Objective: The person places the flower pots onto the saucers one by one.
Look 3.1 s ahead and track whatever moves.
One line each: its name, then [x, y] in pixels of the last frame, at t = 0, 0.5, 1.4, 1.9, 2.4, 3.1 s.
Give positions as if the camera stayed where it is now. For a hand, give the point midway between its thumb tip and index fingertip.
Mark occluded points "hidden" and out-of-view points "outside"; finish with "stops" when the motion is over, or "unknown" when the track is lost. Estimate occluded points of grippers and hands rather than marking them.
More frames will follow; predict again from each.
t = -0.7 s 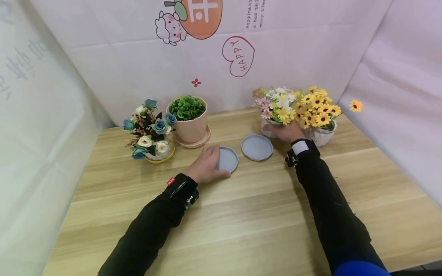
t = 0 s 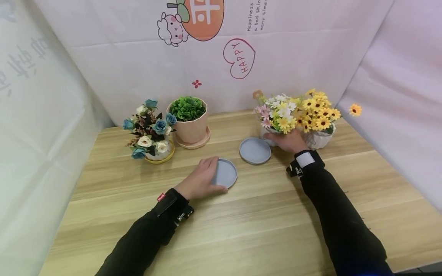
gray round saucer: [221, 174] [222, 183] [222, 188] stops
gray round saucer: [255, 151] [254, 153] [248, 157] [243, 161] [240, 162] [229, 159]
pot of white, pink and yellow daisies: [278, 121] [279, 124] [275, 130] [274, 137] [273, 140] [264, 147]
left hand: [227, 173] [228, 182] [228, 186] stops
right hand: [273, 126] [272, 127] [269, 134] [267, 142] [266, 148] [260, 156]

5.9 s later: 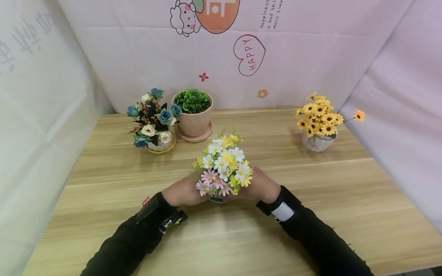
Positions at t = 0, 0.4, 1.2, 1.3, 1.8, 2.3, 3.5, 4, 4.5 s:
gray round saucer: hidden [212, 193] [189, 185] [187, 185] [178, 176] [174, 170] [167, 157] [164, 153] [162, 149]
pot of white, pink and yellow daisies: [222, 169] [214, 168] [186, 159] [184, 158] [173, 150] [166, 145] [159, 134] [156, 130] [154, 126]
pot of blue and cream roses: [154, 122] [154, 122] [154, 122] [154, 122] [154, 122] [154, 122] [146, 108] [143, 104] [141, 102]
right hand: [228, 185] [221, 184] [195, 175] [193, 174] [184, 166] [179, 161] [173, 151] [172, 146] [171, 142]

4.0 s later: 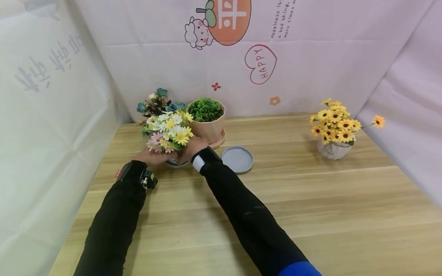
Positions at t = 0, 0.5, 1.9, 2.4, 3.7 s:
left hand: [182, 143] [179, 139] [209, 174] [240, 156] [242, 159]
right hand: [185, 153] [184, 149] [335, 157] [344, 132] [336, 131]

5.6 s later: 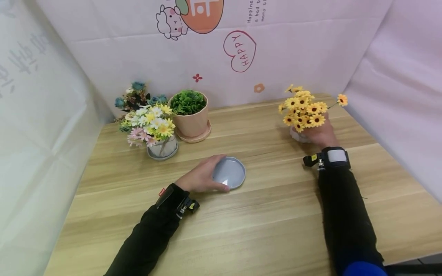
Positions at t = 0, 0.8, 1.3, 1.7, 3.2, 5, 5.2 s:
pot of yellow sunflowers: [304, 116] [283, 120] [265, 126] [252, 132] [226, 152] [220, 162] [215, 159]
right hand: [300, 122] [281, 122] [266, 129] [260, 133] [224, 156] [231, 167] [230, 165]

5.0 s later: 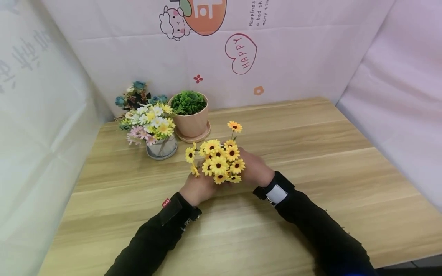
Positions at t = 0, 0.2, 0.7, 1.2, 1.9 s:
pot of yellow sunflowers: [219, 162] [214, 159] [204, 149] [199, 142] hidden
right hand: [230, 168] [229, 165] [220, 157] [214, 152] unknown

